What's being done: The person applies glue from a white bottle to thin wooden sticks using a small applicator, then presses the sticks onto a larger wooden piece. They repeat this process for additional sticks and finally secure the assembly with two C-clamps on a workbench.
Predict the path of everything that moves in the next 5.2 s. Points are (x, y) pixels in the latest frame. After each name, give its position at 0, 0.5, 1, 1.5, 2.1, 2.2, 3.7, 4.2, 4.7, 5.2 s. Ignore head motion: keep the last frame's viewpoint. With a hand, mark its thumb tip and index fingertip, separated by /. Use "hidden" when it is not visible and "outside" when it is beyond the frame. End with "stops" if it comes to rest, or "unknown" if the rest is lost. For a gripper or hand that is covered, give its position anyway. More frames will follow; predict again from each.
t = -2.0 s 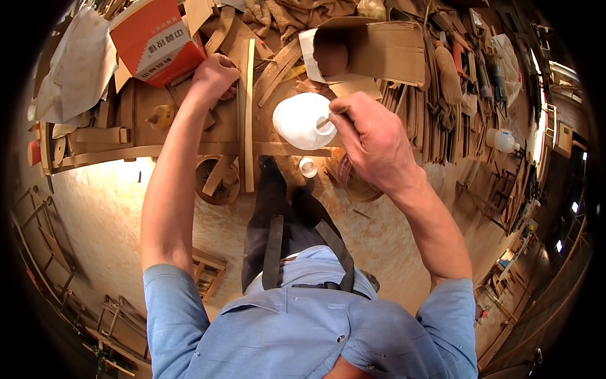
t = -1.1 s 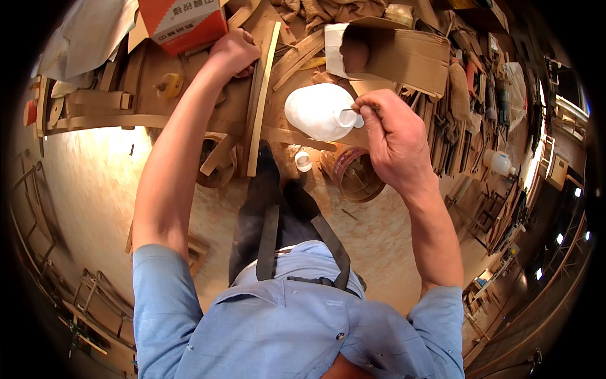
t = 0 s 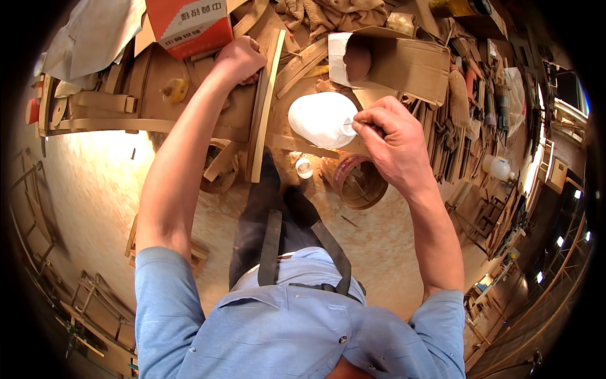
thin wooden applicator stick: (348, 124) (417, 129) (406, 102) (313, 60) (307, 60) (307, 60) (317, 55) (314, 63) (314, 51) (316, 51)
right hand: (361, 126)/(360, 121) (478, 136)/(472, 113) (489, 107)/(482, 81) (349, 30)/(337, 29) (337, 29)/(326, 30) (338, 28)/(327, 30) (345, 34)/(336, 36) (338, 44)/(326, 47) (337, 32)/(326, 35) (338, 32)/(327, 35)

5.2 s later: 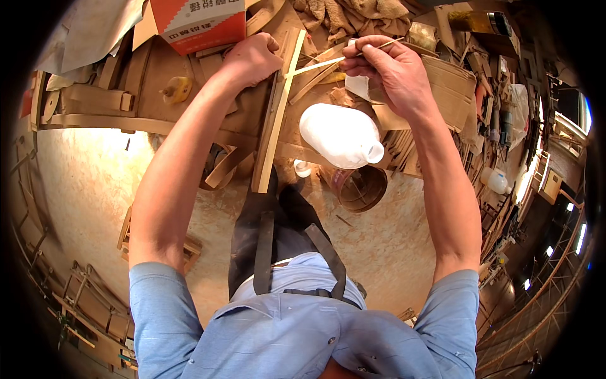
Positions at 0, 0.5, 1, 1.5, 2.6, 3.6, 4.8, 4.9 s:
thin wooden applicator stick: (339, 60) (342, 59) (344, 64) (351, 58) (421, 163) (455, 194) (372, 150) (370, 153)
right hand: (366, 43)/(353, 43) (372, 45)/(357, 43) (375, 52)/(360, 48) (389, 47)/(373, 44) (437, 177)/(428, 165) (482, 220)/(482, 208) (373, 156)/(375, 149) (374, 156)/(375, 150)

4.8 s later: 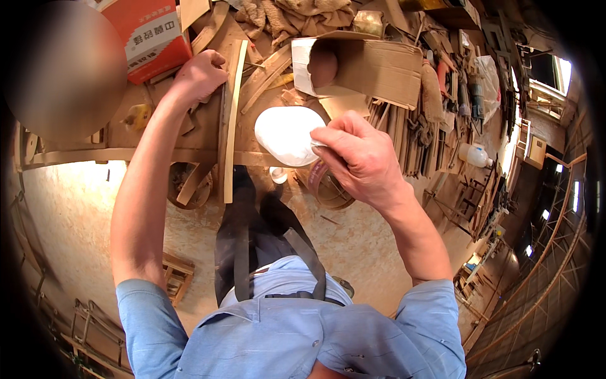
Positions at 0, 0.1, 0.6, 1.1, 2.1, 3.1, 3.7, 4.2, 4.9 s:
thin wooden applicator stick: (317, 144) (316, 147) (333, 137) (428, 98) (263, 77) (264, 81) (267, 79) (258, 84) (258, 84)
right hand: (320, 150)/(319, 142) (320, 149)/(320, 143) (345, 137)/(345, 131) (532, 101)/(518, 82) (296, 34)/(287, 39) (303, 38)/(290, 35) (288, 51)/(277, 55) (263, 71)/(260, 75) (263, 65)/(261, 72)

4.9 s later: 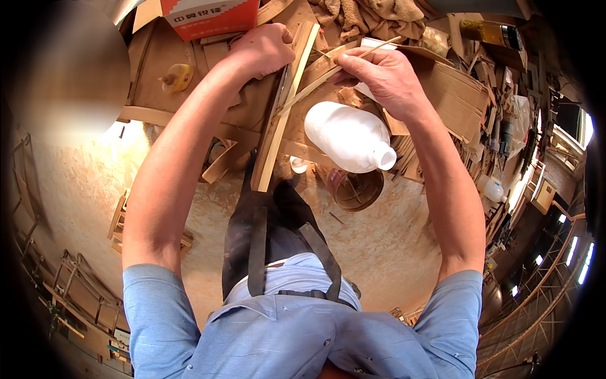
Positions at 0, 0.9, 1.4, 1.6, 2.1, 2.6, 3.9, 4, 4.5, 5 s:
thin wooden applicator stick: (329, 75) (330, 96) (332, 96) (330, 96) (333, 95) (337, 95) (360, 69) (404, 71) (482, 200) (391, 157)
right hand: (340, 58)/(332, 64) (342, 82)/(334, 86) (349, 86)/(338, 87) (347, 85)/(336, 86) (348, 85)/(338, 87) (352, 84)/(342, 85) (385, 62)/(373, 63) (437, 71)/(422, 66) (506, 212)/(506, 212) (399, 174)/(402, 164)

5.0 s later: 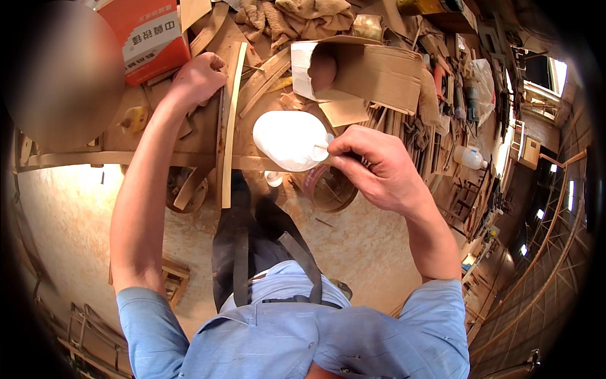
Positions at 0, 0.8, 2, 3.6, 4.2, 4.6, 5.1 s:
thin wooden applicator stick: (324, 148) (316, 146) (390, 106) (278, 75) (276, 82) (273, 87) (281, 64)
right hand: (336, 162)/(336, 151) (326, 151)/(321, 144) (505, 95)/(487, 70) (323, 51)/(306, 46) (318, 58)/(300, 55) (311, 62)/(293, 59) (322, 45)/(304, 42)

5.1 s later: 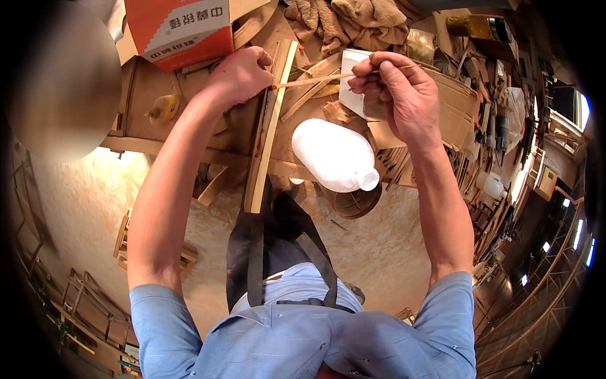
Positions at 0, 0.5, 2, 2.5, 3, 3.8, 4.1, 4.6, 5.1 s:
thin wooden applicator stick: (339, 77) (341, 75) (335, 72) (344, 59) (338, 56) (330, 74) (345, 78) (334, 80) (328, 97)
right hand: (386, 65)/(367, 57) (381, 67)/(364, 58) (372, 62)/(354, 53) (383, 48)/(363, 41) (376, 47)/(357, 40) (368, 67)/(350, 57) (388, 71)/(369, 60) (371, 75)/(353, 65) (365, 86)/(347, 80)

